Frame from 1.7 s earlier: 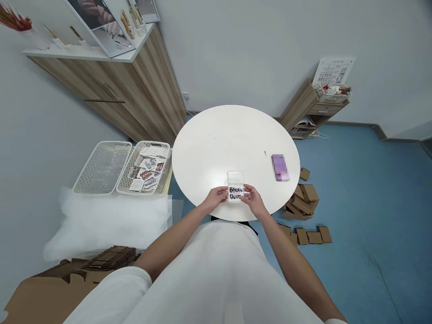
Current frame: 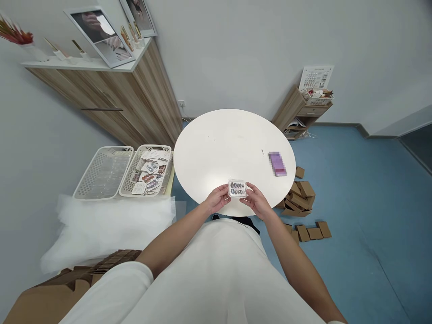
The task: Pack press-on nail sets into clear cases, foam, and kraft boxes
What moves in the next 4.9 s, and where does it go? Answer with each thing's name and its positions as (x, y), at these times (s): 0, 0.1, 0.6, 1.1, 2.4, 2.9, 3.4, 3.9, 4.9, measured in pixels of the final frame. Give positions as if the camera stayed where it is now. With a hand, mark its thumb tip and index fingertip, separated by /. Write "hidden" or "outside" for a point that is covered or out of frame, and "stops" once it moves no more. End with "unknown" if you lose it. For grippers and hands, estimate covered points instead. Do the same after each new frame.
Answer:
clear case of press-on nails: (237, 188) (237, 188) (247, 185) (257, 183) (193, 174) (185, 172) (184, 165) stops
left hand: (229, 188)/(231, 186) (230, 188)/(232, 186) (243, 191)/(244, 196) (253, 189)/(253, 195) (192, 182)/(189, 172) (184, 182)/(180, 173) (182, 178)/(178, 168) (183, 181)/(176, 168) (164, 245)/(158, 236)
right hand: (248, 189)/(245, 183) (248, 192)/(246, 186) (256, 188)/(255, 184) (263, 187)/(263, 182) (200, 181)/(201, 168) (191, 179)/(194, 168) (187, 174)/(192, 164) (187, 178)/(194, 164) (176, 221)/(173, 217)

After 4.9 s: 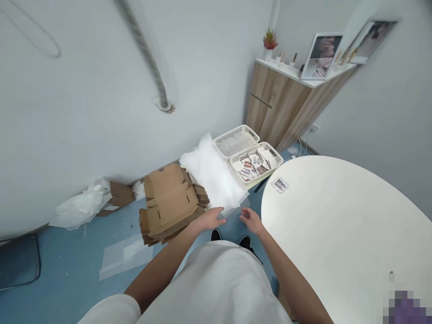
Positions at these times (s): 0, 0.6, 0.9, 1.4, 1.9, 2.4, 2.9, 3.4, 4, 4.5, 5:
white foam sheet: hidden hidden hidden (212, 174) (215, 176) (217, 180) (216, 178) (215, 177) (210, 172) (212, 166) (229, 194)
left hand: (226, 222)/(225, 210) (219, 185)/(217, 180) (218, 174)/(213, 174) (218, 178)/(212, 176) (215, 171)/(217, 176) (215, 172)/(215, 177) (215, 170)/(216, 177) (210, 168)/(214, 175) (201, 171)/(203, 172) (200, 168)/(201, 167) (222, 177)/(218, 165)
right hand: (242, 216)/(241, 210) (221, 189)/(221, 181) (220, 177)/(217, 170) (219, 172)/(219, 166) (219, 176)/(219, 172) (215, 178)/(213, 177) (218, 166)/(217, 166) (218, 165)/(216, 166) (208, 145)/(212, 147) (214, 135)/(219, 138) (254, 180)/(256, 177)

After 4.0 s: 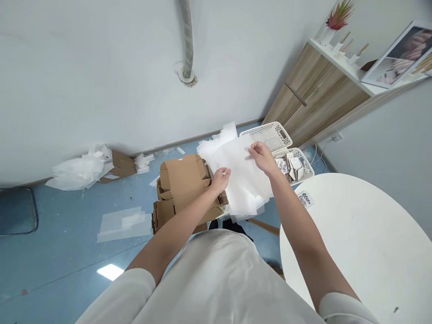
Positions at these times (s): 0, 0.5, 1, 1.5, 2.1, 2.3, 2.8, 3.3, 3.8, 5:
white foam sheet: (241, 175) (249, 171) (263, 206) (306, 257) (343, 274) (341, 271) (336, 264) (331, 267) stops
left hand: (229, 170)/(228, 169) (230, 167)/(227, 164) (257, 186)/(252, 169) (302, 242)/(311, 222) (322, 271)/(318, 255) (317, 265)/(313, 250) (318, 260)/(313, 244) (311, 281)/(320, 266) (310, 282)/(318, 266) (293, 200)/(297, 193)
right hand: (250, 146)/(252, 148) (274, 142)/(277, 146) (306, 206)/(305, 200) (381, 286)/(397, 276) (398, 305)/(398, 291) (382, 294)/(396, 291) (327, 291)/(340, 282) (329, 298)/(343, 288) (328, 301)/(340, 290) (307, 213)/(310, 205)

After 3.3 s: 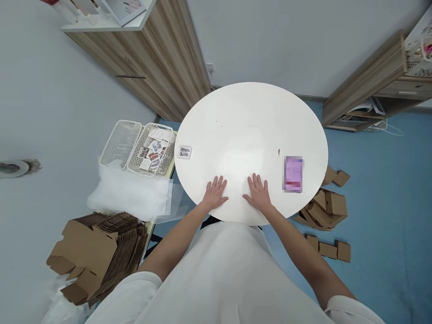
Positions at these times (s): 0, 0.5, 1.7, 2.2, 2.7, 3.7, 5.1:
clear case of press-on nails: (185, 152) (185, 152) (185, 153) (202, 165) (238, 187) (236, 192) (235, 194)
white foam sheet: (242, 169) (242, 169) (242, 169) (242, 169) (242, 169) (241, 175) (241, 179)
left hand: (228, 198)/(227, 182) (228, 199)/(227, 183) (179, 163)/(180, 153) (194, 174)/(197, 164) (227, 196)/(231, 183) (220, 214)/(222, 204) (218, 184)/(219, 184)
right hand: (245, 194)/(249, 178) (246, 197)/(249, 181) (185, 163)/(190, 153) (205, 180)/(207, 167) (246, 205)/(242, 191) (235, 208)/(234, 208) (248, 200)/(242, 199)

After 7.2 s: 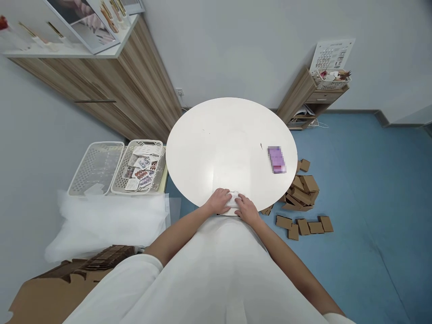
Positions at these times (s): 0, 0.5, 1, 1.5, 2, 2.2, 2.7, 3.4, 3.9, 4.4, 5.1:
clear case of press-on nails: (233, 201) (231, 189) (230, 184) (231, 184) hidden hidden hidden hidden hidden hidden hidden
white foam sheet: (232, 183) (231, 176) (229, 173) (231, 173) (230, 174) (231, 180) (228, 177) (228, 180) (228, 180) (227, 183) (223, 176)
left hand: (230, 209)/(231, 200) (228, 194)/(229, 189) (216, 184)/(213, 188) (212, 184)/(212, 182) (225, 192)/(229, 183) (224, 199)/(229, 189) (224, 189)/(225, 190) (213, 186)/(211, 188) (225, 196)/(225, 181) (223, 197)/(225, 188) (211, 181)/(208, 183)
right hand: (237, 211)/(235, 202) (240, 192)/(237, 191) (238, 182)/(236, 179) (248, 178)/(250, 171) (236, 193)/(234, 184) (235, 200)/(234, 189) (235, 188)/(235, 188) (246, 183)/(246, 181) (235, 193)/(233, 180) (233, 197)/(231, 188) (237, 174)/(237, 172)

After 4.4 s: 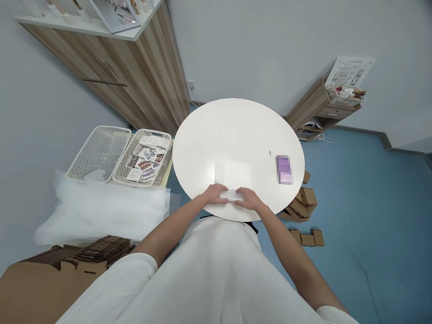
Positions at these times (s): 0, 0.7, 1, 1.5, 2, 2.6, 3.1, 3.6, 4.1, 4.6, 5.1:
white foam sheet: (232, 187) (229, 180) (231, 179) (231, 181) (240, 185) (239, 184) (235, 185) (235, 186) (242, 182) stops
left hand: (227, 201)/(229, 192) (216, 182)/(212, 185) (215, 181)/(212, 174) (228, 197)/(233, 186) (239, 203)/(247, 191) (239, 207)/(246, 197) (227, 199)/(215, 193) (230, 190)/(224, 188) (242, 190)/(241, 189) (248, 207)/(250, 197) (241, 195)/(243, 186)
right hand: (236, 203)/(236, 193) (244, 179)/(243, 177) (249, 182)/(253, 175) (245, 188)/(246, 188) (254, 189)/(255, 189) (253, 190)/(250, 183) (246, 196)/(242, 182) (246, 196)/(241, 181) (245, 196)/(241, 182) (243, 185)/(242, 182) (246, 193)/(242, 181)

